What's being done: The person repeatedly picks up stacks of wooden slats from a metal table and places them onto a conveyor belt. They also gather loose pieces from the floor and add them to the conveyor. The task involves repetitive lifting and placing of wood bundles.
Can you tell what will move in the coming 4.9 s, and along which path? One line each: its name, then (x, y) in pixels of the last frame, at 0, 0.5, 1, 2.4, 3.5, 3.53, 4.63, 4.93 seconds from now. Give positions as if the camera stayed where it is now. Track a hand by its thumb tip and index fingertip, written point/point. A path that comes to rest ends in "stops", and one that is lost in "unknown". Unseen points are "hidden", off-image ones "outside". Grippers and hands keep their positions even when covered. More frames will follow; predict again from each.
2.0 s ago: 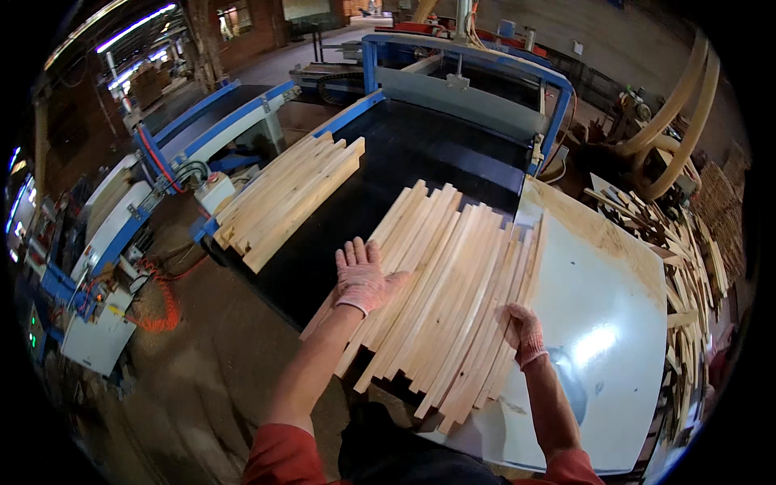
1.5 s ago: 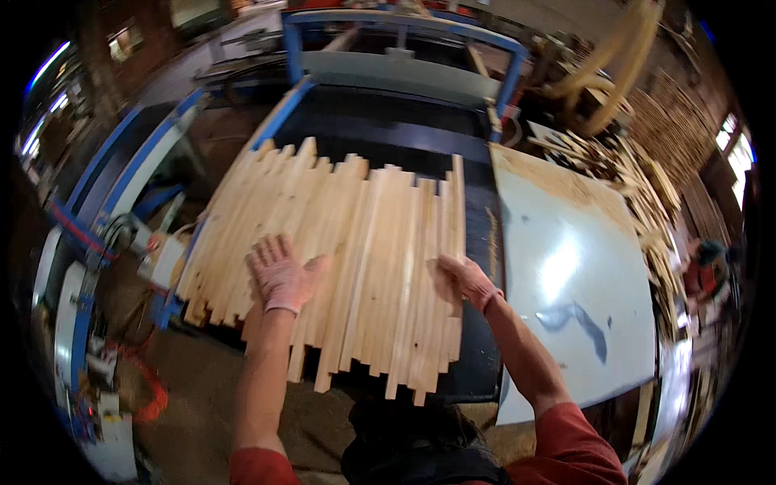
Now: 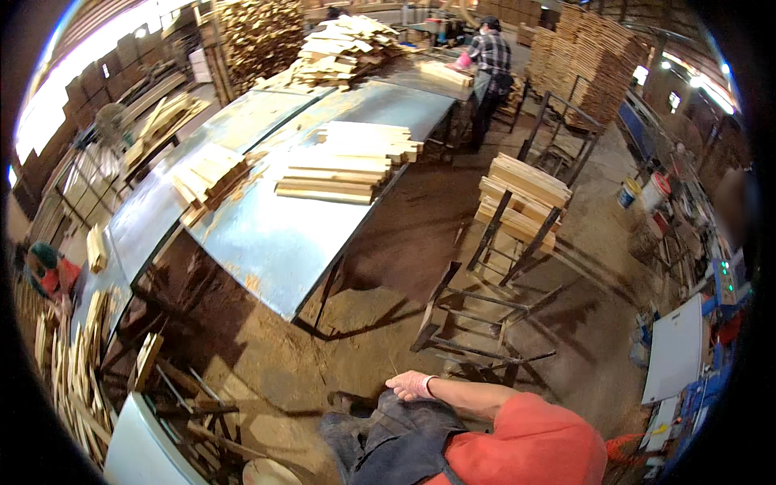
bundle of pale wooden slats: (346, 164) (346, 164) (346, 164) (349, 158) (309, 210) (308, 212) (322, 238) (317, 229)
left hand: (332, 456)/(340, 458) (272, 378)/(282, 381) (296, 251)/(292, 258) (329, 186)/(324, 196) (274, 227)/(265, 239) (272, 228)/(262, 241) (265, 254)/(246, 259) (301, 280)/(299, 291)
right hand: (384, 382)/(391, 387) (370, 320)/(377, 321) (405, 260)/(401, 255) (386, 126)/(394, 125) (352, 195)/(366, 200) (351, 198)/(365, 204) (371, 217)/(377, 215) (370, 216)/(376, 219)

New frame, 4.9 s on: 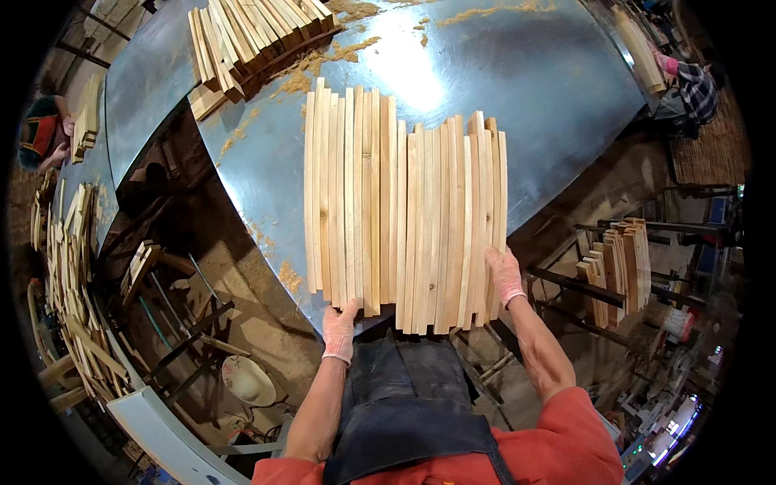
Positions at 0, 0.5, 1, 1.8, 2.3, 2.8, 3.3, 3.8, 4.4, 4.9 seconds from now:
bundle of pale wooden slats: (405, 212) (395, 183) (395, 181) (394, 172) stops
single pale wooden slat: hidden hidden hidden (330, 174) (310, 165) (266, 116) (168, 136) (186, 63) (191, 38) (197, 41)
left hand: (355, 301)/(346, 300) (371, 272)/(365, 276) (365, 277)/(368, 276) (383, 285)/(383, 283) (383, 292)/(384, 287) (367, 239)/(315, 215) (199, 160)/(207, 161) (197, 66)/(200, 75) (238, 102)/(224, 65) (229, 87)/(215, 61)
right hand: (489, 248)/(490, 240) (483, 182)/(495, 181) (429, 242)/(447, 213) (313, 135)/(317, 110) (294, 92)/(292, 66) (262, 42)/outside (335, 135)/(354, 109) (349, 156)/(359, 129) (338, 150)/(351, 126) (332, 149)/(346, 125)

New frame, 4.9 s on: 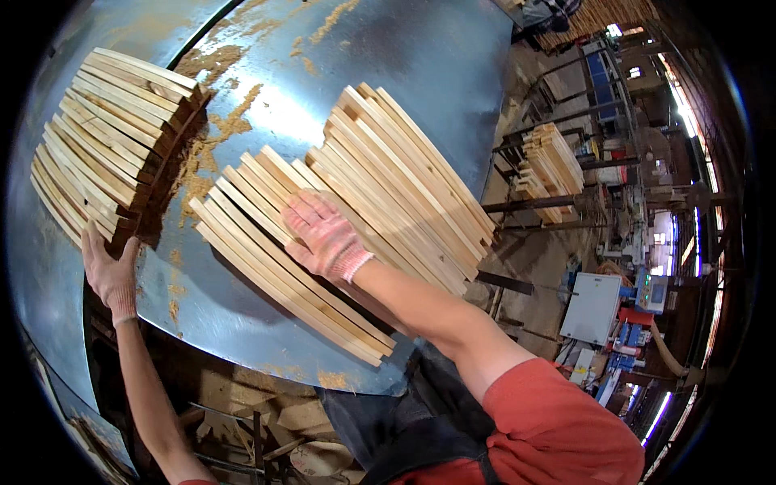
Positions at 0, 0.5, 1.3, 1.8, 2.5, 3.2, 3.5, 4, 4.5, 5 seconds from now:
bundle of pale wooden slats: (346, 218) (346, 218) (359, 226) (374, 224) stops
single yellowish wooden slat with knots: hidden hidden (328, 255) (334, 265) (360, 316) (523, 299) (531, 304) (471, 292) (489, 292) (497, 283)
left hand: (125, 239)/(92, 220) (289, 313)/(263, 305) (321, 286)/(262, 291) (266, 162)/(219, 145) (201, 257)/(163, 227) (472, 367)/(425, 339) (372, 396)/(360, 387) (365, 429)/(362, 427) (379, 410)/(369, 407) (320, 366)/(305, 356)
right hand: (292, 247)/(288, 211) (369, 198)/(384, 157) (431, 175)/(444, 150) (431, 342)/(417, 319) (449, 360)/(459, 319) (542, 342)/(553, 329) (534, 322)/(534, 315) (478, 314)/(474, 313) (492, 317)/(491, 310) (497, 226)/(500, 208)

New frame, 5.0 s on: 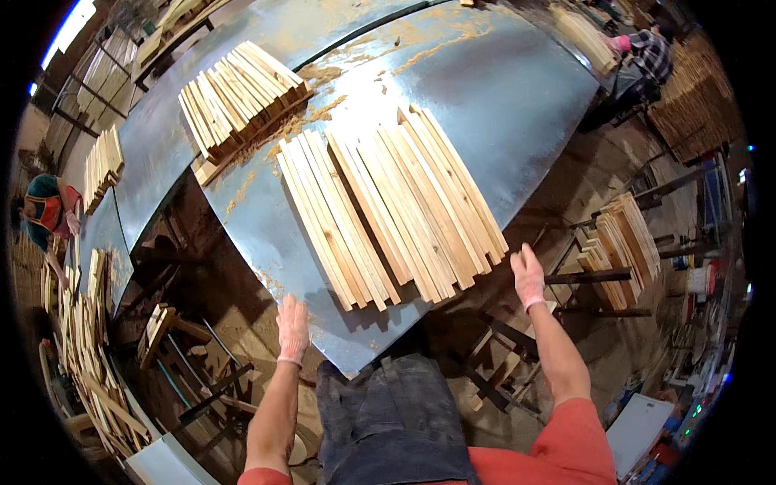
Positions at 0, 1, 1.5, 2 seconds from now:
bundle of pale wooden slats: (390, 209) (386, 216) (364, 265) (240, 415)
left hand: (305, 313)/(300, 300) (322, 247)/(323, 246) (301, 322)/(303, 315) (258, 469)/(257, 458)
right hand: (514, 256)/(526, 244) (458, 194)/(453, 191) (449, 231)/(439, 230) (284, 370)/(266, 338)

